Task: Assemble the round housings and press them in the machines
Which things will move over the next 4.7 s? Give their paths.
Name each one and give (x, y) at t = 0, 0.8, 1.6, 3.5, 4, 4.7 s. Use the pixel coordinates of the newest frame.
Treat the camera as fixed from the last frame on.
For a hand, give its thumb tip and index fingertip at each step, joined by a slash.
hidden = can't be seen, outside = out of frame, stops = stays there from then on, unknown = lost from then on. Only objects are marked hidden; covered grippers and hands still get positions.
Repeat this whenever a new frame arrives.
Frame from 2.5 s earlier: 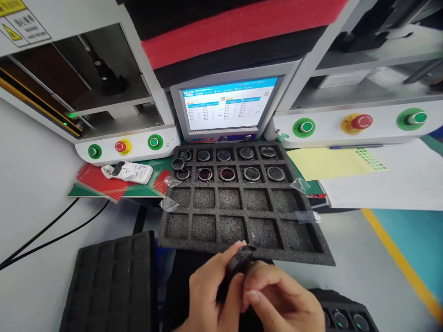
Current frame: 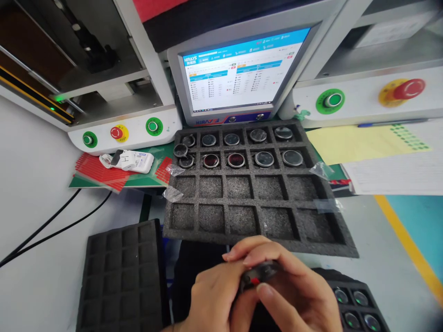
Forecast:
round black watch housing: (259, 274) (256, 272) (259, 271) (201, 142) stops
round black watch housing: (181, 150) (181, 150) (181, 150) (246, 260) (249, 278) (250, 293)
left hand: (257, 291)/(266, 270) (247, 285)/(260, 261) (247, 286)/(259, 252) (236, 257)/(241, 251) (223, 290)/(238, 276) (248, 291)/(260, 281)
right hand: (260, 279)/(245, 269) (259, 281)/(242, 271) (260, 276)/(249, 278) unknown

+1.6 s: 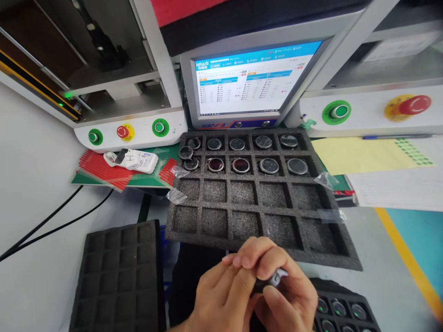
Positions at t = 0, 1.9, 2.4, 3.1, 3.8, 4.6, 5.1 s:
round black watch housing: (269, 280) (207, 145) stops
round black watch housing: (186, 152) (254, 267) (256, 285) (259, 301) (255, 297) (256, 298) (289, 292)
left hand: (256, 294)/(268, 260) (246, 264)/(250, 258) (231, 297)/(247, 284) (256, 300)/(269, 290) (254, 297)/(264, 285) (254, 298)/(266, 288) unknown

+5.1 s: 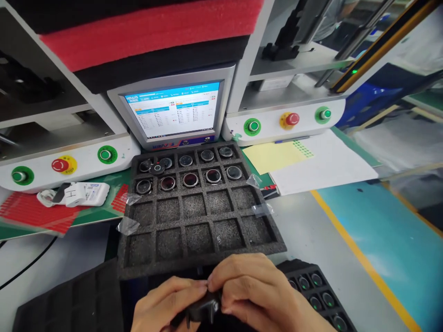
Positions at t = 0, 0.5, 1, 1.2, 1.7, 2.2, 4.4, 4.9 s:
round black watch housing: (204, 308) (210, 264) (189, 241) (201, 245) (210, 253) (210, 259) (144, 216) (144, 216)
strip of clear tape: (262, 210) (262, 210) (262, 210) (261, 210) (257, 254) (214, 269) hidden hidden
right hand: (229, 311)/(223, 314) (236, 257)/(225, 260) (293, 211)/(305, 209) (274, 202)/(281, 197) (270, 248)/(282, 232) (223, 259)/(234, 244) unknown

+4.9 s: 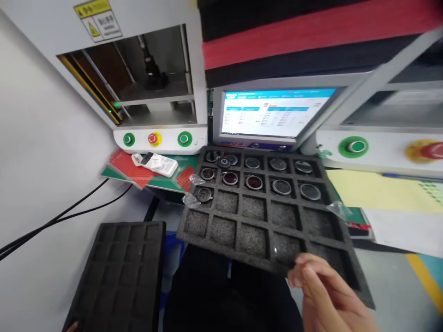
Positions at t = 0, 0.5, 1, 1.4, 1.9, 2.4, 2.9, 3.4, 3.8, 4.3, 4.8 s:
round black watch housing: (109, 331) (172, 306) (261, 271) (280, 280) (286, 283) (288, 284) (289, 283) (307, 303) (311, 305) (308, 299) (295, 290)
right hand: (301, 263)/(300, 273) (314, 271)/(311, 283) (295, 302)/(296, 317) (293, 298)/(296, 310) (298, 290)/(296, 306) (298, 288)/(295, 305) (301, 285)/(299, 301) (315, 303)/(296, 292) (321, 312)/(307, 296) (318, 294)/(309, 297) (324, 314)/(297, 289)

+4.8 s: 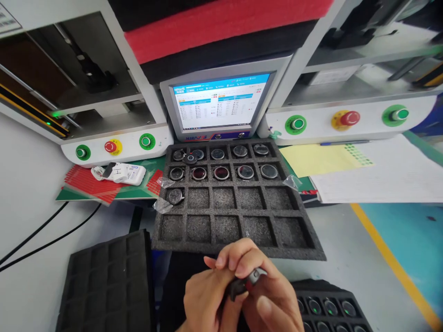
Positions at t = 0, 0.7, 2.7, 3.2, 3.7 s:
round black watch housing: (246, 282) (253, 289) (241, 259) (243, 159) (245, 150)
left hand: (238, 286)/(250, 274) (250, 296)/(259, 269) (235, 257)/(257, 274) (186, 166)/(189, 152) (190, 164)/(191, 155)
right hand: (266, 302)/(242, 284) (268, 294)/(254, 285) unknown

